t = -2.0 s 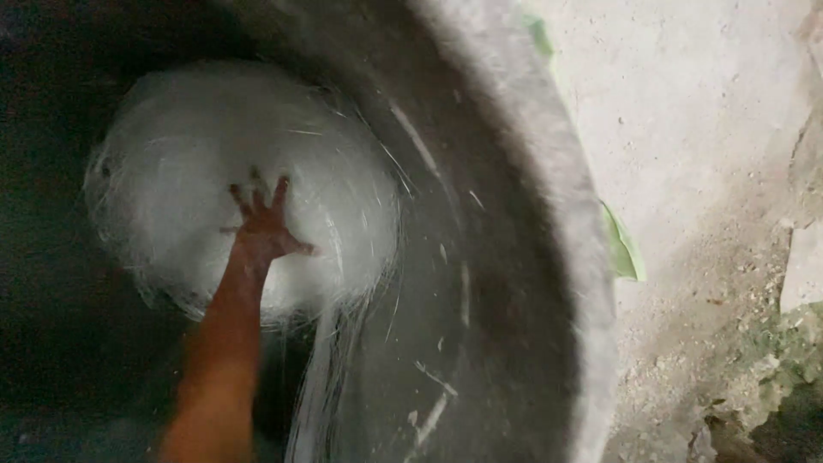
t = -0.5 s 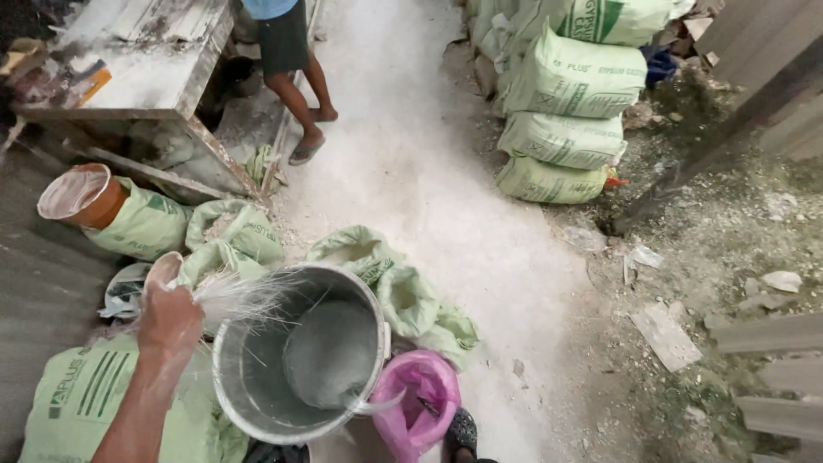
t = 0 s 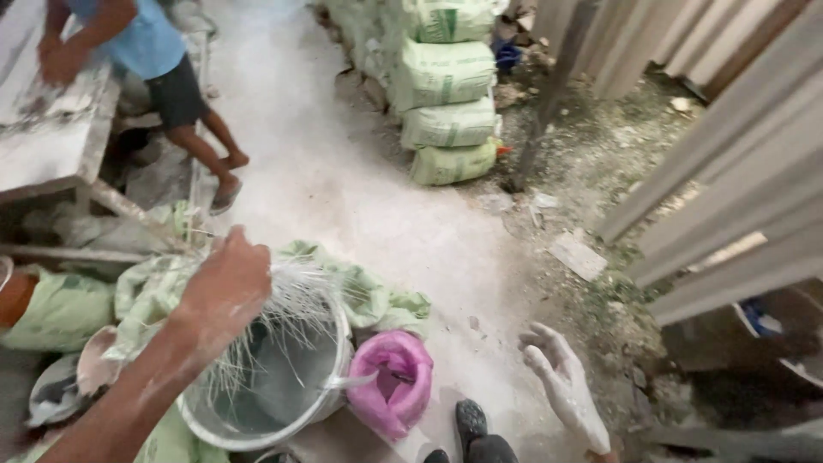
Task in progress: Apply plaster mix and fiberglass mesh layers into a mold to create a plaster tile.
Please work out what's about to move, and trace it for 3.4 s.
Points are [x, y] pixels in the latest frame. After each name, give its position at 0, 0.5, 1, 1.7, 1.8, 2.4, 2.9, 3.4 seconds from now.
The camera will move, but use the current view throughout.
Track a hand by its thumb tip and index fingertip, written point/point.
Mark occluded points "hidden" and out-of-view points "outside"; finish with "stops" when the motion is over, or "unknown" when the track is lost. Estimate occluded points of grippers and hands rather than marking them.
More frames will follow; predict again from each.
bunch of white fiberglass strands: [270, 309] [693, 423] hidden hidden hidden hidden hidden hidden
left hand: [253, 286]/[258, 275] [656, 362]/[650, 358] unknown
right hand: [528, 351]/[530, 326] outside unknown

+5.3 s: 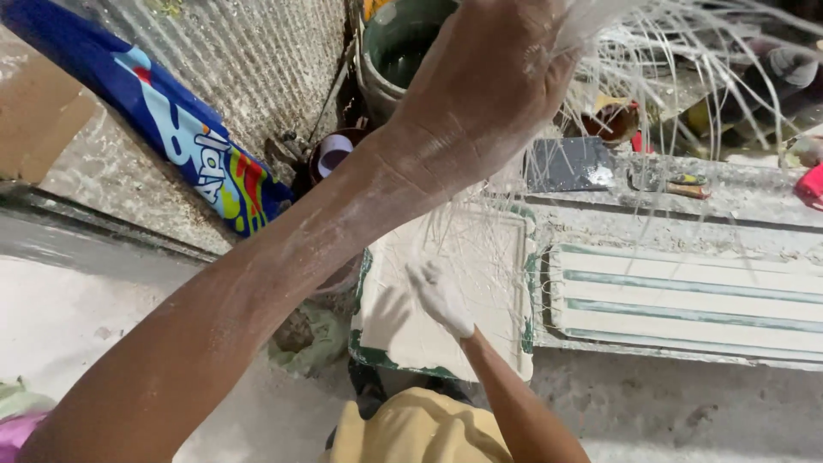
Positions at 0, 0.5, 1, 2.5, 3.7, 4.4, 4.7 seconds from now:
bunch of white fiberglass strands: [604, 51] [558, 141] [491, 179] [535, 172] [498, 174] [447, 180] [481, 205]
left hand: [575, 46]/outside [505, 150]/[532, 111] [472, 183]/[474, 143] [520, 140]/[514, 84] [492, 150]/[503, 132] [439, 179]/[439, 156] [466, 197]/[476, 171]
right hand: [447, 261]/[412, 254] [410, 320]/[406, 282] [450, 271]/[435, 277] [546, 321]/[527, 317] [490, 219]/[474, 239] [556, 175]/[561, 132] [490, 220]/[479, 206]

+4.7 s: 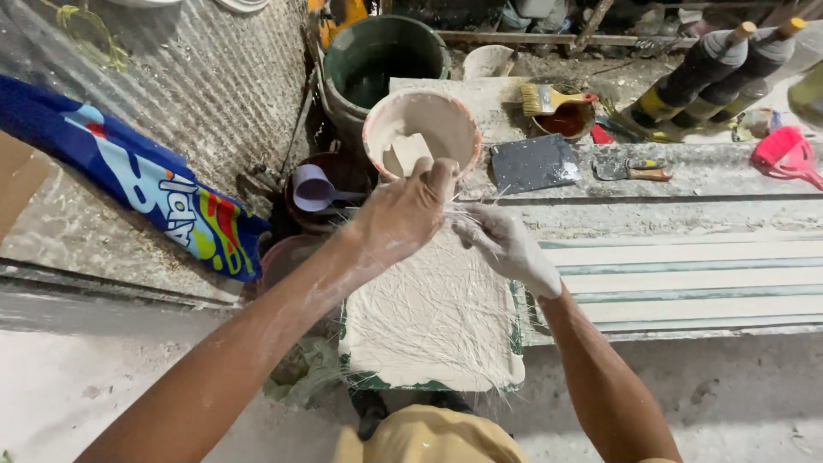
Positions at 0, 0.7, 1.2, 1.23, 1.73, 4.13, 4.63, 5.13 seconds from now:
bunch of white fiberglass strands: [450, 212] [453, 208] [465, 188] [460, 202] [433, 296] stops
left hand: [437, 206]/[442, 180] [446, 204]/[445, 196] [468, 192]/[466, 183] [467, 197]/[466, 187] [392, 296]/[388, 270] [303, 454]/[290, 441] [316, 420]/[310, 410] [320, 414]/[310, 400]
right hand: [462, 226]/[451, 213] [514, 238]/[515, 236] [483, 273]/[506, 241] [480, 279]/[499, 240] [467, 291]/[489, 265] [404, 259]/[423, 232] [440, 250]/[466, 229] [444, 250]/[473, 234]

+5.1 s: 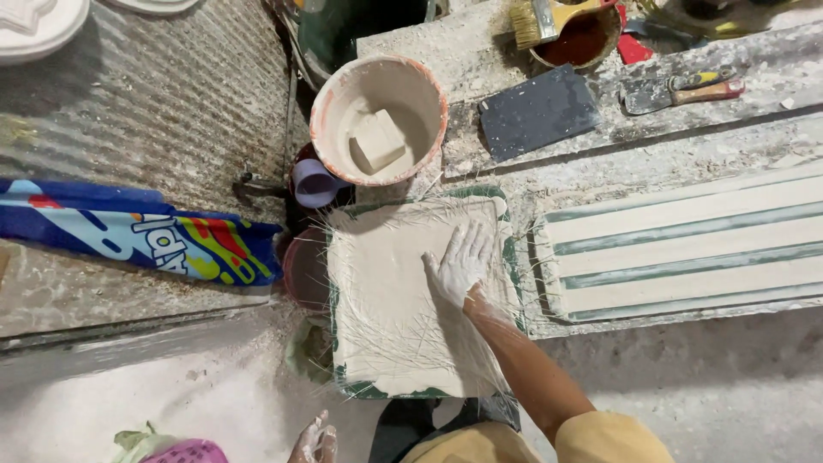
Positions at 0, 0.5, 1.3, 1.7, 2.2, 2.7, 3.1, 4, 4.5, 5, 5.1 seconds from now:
left hand: [329, 434]/[322, 416] [318, 413]/[316, 397] [267, 392]/[275, 378] [266, 403]/[271, 389] [251, 442]/[256, 427] outside/[256, 462] outside outside/[275, 443] [277, 447]/[278, 430] [261, 450]/[262, 435] [263, 453]/[263, 439]
right hand: [427, 253]/[463, 225] [425, 306]/[461, 271] [430, 340]/[474, 318] [401, 356]/[429, 315] [354, 386]/[348, 333] [358, 410]/[344, 359] [388, 416]/[365, 372] [495, 418]/[496, 371] [467, 331]/[465, 308] [355, 303]/[377, 264] [339, 294]/[366, 256]

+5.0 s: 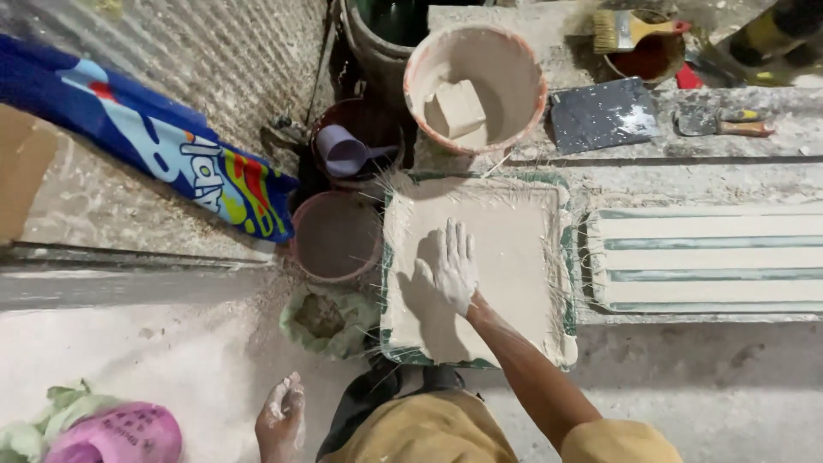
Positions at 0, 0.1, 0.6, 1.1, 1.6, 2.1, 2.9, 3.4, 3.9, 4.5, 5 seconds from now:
left hand: [298, 401]/[293, 388] [296, 405]/[291, 393] [270, 435]/[278, 425] [281, 417]/[284, 420] [287, 442]/[285, 429] [292, 449]/[285, 435] [305, 445]/[299, 431] [308, 442]/[304, 429] [312, 433]/[307, 420] [331, 406]/[327, 395] [338, 397]/[333, 383]
right hand: [420, 266]/[442, 233] [406, 254]/[431, 224] [390, 229]/[407, 197] [397, 227]/[414, 193] [398, 246]/[413, 212] [417, 346]/[414, 300] [478, 244]/[497, 210] [458, 256]/[468, 211] [504, 237]/[540, 219] [507, 311]/[538, 283] [519, 357]/[548, 327]

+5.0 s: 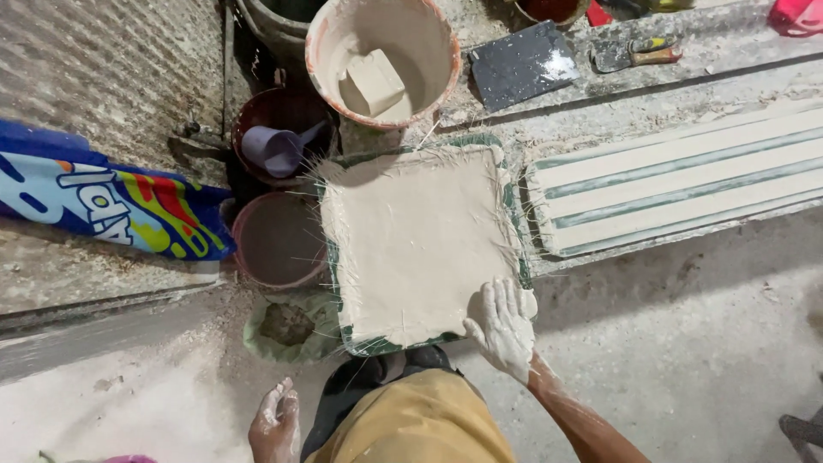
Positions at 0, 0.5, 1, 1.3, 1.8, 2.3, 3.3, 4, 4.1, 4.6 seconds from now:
left hand: [292, 402]/[287, 389] [282, 410]/[277, 398] [278, 431]/[272, 417] [276, 455]/[270, 443] [282, 450]/[274, 436] [292, 434]/[286, 422] [300, 432]/[294, 420] [293, 458]/[284, 445] [293, 457]/[286, 445] [285, 442]/[279, 432]
right hand: [467, 320]/[490, 284] [488, 319]/[496, 295] [377, 334]/[373, 284] [365, 339]/[351, 291] [415, 353]/[381, 317] [439, 332]/[417, 289] [486, 327]/[470, 283] [406, 241]/[421, 202] [392, 258]/[396, 214] [418, 214]/[442, 181]

